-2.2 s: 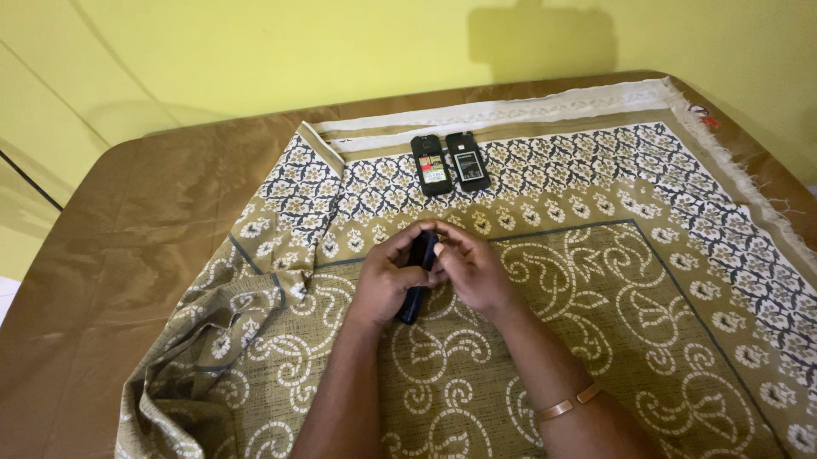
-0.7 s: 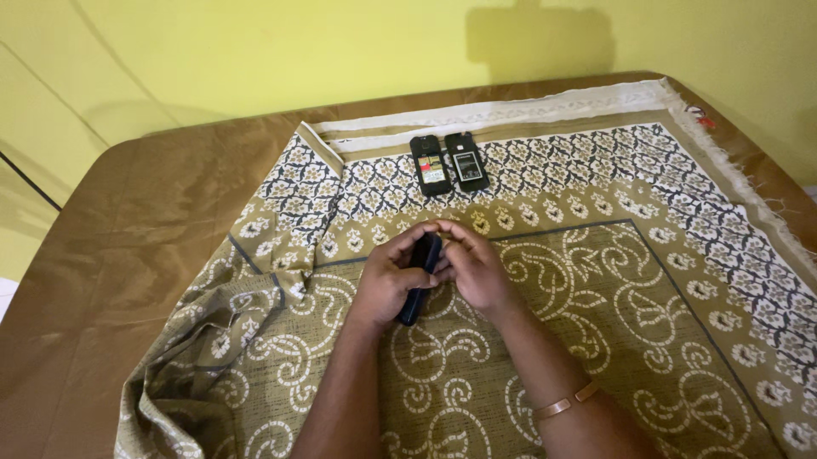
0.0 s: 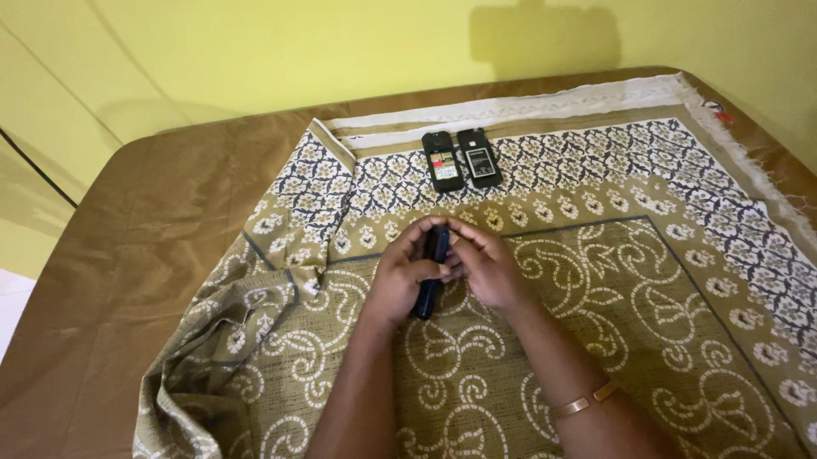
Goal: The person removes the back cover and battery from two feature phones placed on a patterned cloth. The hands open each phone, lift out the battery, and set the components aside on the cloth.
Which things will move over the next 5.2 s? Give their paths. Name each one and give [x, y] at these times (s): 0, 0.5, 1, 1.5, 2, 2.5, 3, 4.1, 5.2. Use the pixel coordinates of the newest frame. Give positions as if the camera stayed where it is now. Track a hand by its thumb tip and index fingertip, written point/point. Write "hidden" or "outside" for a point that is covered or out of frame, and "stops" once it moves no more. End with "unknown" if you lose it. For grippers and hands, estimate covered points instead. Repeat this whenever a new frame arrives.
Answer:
left hand: [442, 271]/[449, 226] [440, 268]/[439, 219] [447, 275]/[447, 228] [443, 268]/[446, 232] [440, 267]/[447, 234] [443, 271]/[444, 235] [443, 268]/[446, 240] [440, 254]/[441, 213] [452, 262]/[446, 216]
right hand: [453, 236]/[433, 227] [452, 237]/[434, 229] [455, 241]/[438, 234] [447, 250]/[433, 239] [447, 255]/[432, 244] [452, 250]/[432, 242] [453, 244]/[432, 242] [450, 244]/[443, 212] [468, 231]/[450, 218]

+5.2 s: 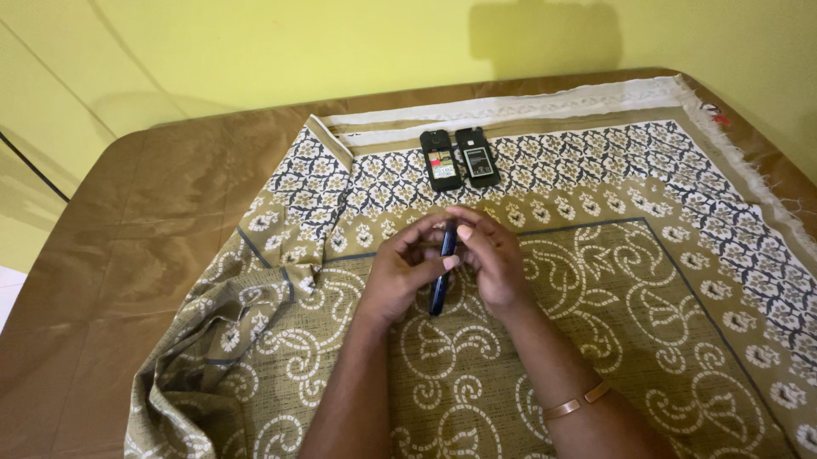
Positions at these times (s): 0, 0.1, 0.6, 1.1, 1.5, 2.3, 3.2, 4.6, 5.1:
dark blue feature phone: [443, 269] [443, 269] [434, 277] [432, 279] [432, 281] [420, 278] [448, 251] [415, 274] [402, 257]
left hand: [449, 263]/[444, 216] [450, 264]/[440, 209] [448, 269]/[441, 232] [448, 273]/[444, 236] [450, 274]/[446, 240] [435, 264]/[439, 227] [445, 261]/[437, 213] [403, 230]/[392, 209] [374, 222]/[368, 204]
right hand: [466, 231]/[448, 218] [463, 231]/[450, 217] [454, 249]/[444, 234] [457, 244]/[449, 241] [464, 239]/[454, 240] [445, 251]/[432, 236] [457, 231]/[461, 223] [437, 258]/[429, 236] [424, 269]/[416, 240]

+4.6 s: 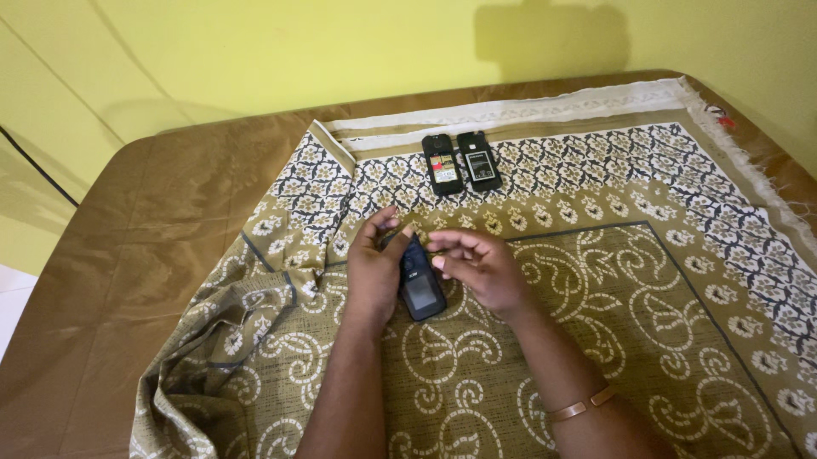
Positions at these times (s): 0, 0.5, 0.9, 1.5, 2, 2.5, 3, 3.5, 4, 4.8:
dark blue feature phone: [417, 277] [405, 260] [417, 240] [416, 241] [418, 239] [434, 237] [446, 229] [442, 230] [434, 228] [433, 234]
left hand: [406, 234]/[394, 212] [376, 225]/[371, 207] [391, 230]/[395, 212] [402, 219]/[406, 215] [398, 219]/[406, 216] [406, 221]/[421, 242] [422, 228]/[433, 250] [421, 232]/[424, 235] [437, 244]/[421, 217] [446, 259]/[427, 217]
right hand: [439, 261]/[431, 239] [426, 272]/[419, 243] [440, 250]/[441, 222] [449, 255]/[442, 218] [438, 265]/[437, 215] [436, 262]/[453, 200] [445, 246]/[481, 185] [451, 236]/[474, 182] [455, 235]/[470, 188] [464, 244]/[466, 198]

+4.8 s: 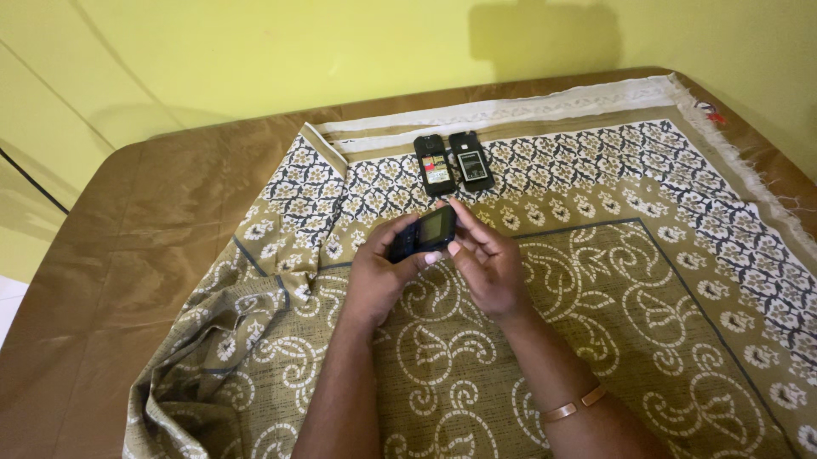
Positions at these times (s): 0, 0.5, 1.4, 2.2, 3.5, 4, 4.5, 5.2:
dark blue feature phone: [423, 236] [420, 237] [422, 243] [421, 242] [400, 246] stops
left hand: [436, 260]/[417, 218] [435, 261]/[418, 218] [434, 270]/[421, 225] [437, 263]/[415, 218] [388, 230]/[378, 205] [390, 228]/[378, 205] [390, 232]/[380, 207] [397, 235]/[382, 204]
right hand: [454, 245]/[454, 199] [457, 243]/[451, 205] [467, 232]/[452, 221] [448, 240]/[443, 219] [432, 275]/[418, 255] [429, 278]/[416, 252] [428, 278]/[418, 256] [431, 268]/[425, 251]

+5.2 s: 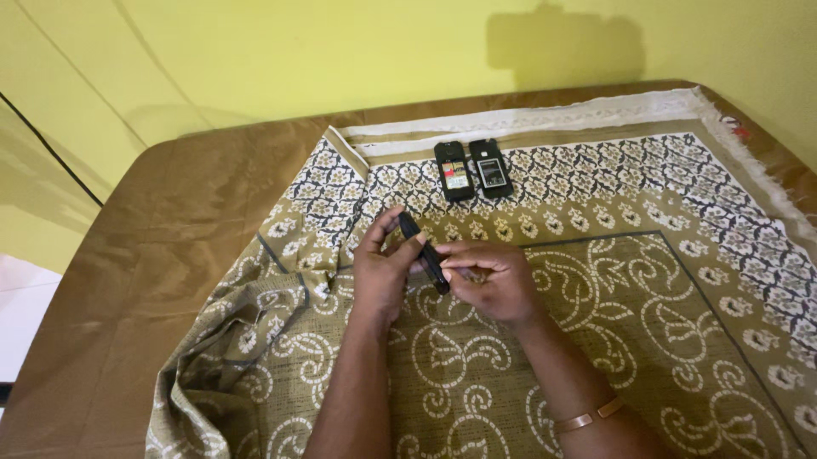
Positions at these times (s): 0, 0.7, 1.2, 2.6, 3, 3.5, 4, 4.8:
dark blue feature phone: [425, 252] [439, 273] [442, 279] [424, 252] [428, 255] [434, 260] [450, 249] [451, 246]
left hand: [417, 240]/[402, 209] [440, 263]/[428, 223] [437, 259]/[440, 235] [416, 239]/[400, 213] [420, 244]/[406, 214] [428, 253]/[416, 215] [413, 237]/[411, 213] [420, 239]/[425, 227]
right hand: [450, 274]/[444, 257] [447, 274]/[452, 249] [448, 263]/[449, 254] [446, 266]/[440, 250] [440, 269]/[433, 252] [441, 275]/[434, 244] [456, 266]/[482, 201] [457, 263]/[475, 205]

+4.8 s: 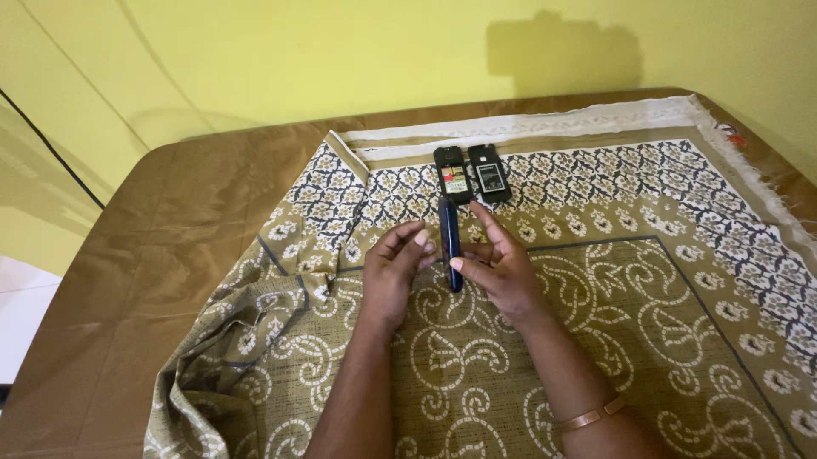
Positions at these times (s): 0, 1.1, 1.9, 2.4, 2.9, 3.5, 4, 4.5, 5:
dark blue feature phone: [451, 245] [450, 213] [449, 240] [448, 240] [447, 242] [452, 240] [450, 241] stops
left hand: [419, 238]/[424, 226] [472, 249]/[475, 250] [486, 318]/[505, 252] [496, 312]/[502, 241] [502, 254]/[489, 231] [471, 305]/[493, 266] [471, 228]/[456, 200] [444, 243]/[438, 225] [447, 248]/[441, 227]
right hand: [456, 262]/[475, 205] [457, 252]/[469, 200] [453, 256]/[472, 207] [453, 254]/[471, 207] [452, 255]/[471, 209] [455, 253]/[475, 206] [458, 253]/[472, 203] [454, 258]/[455, 221] [453, 260]/[451, 227]

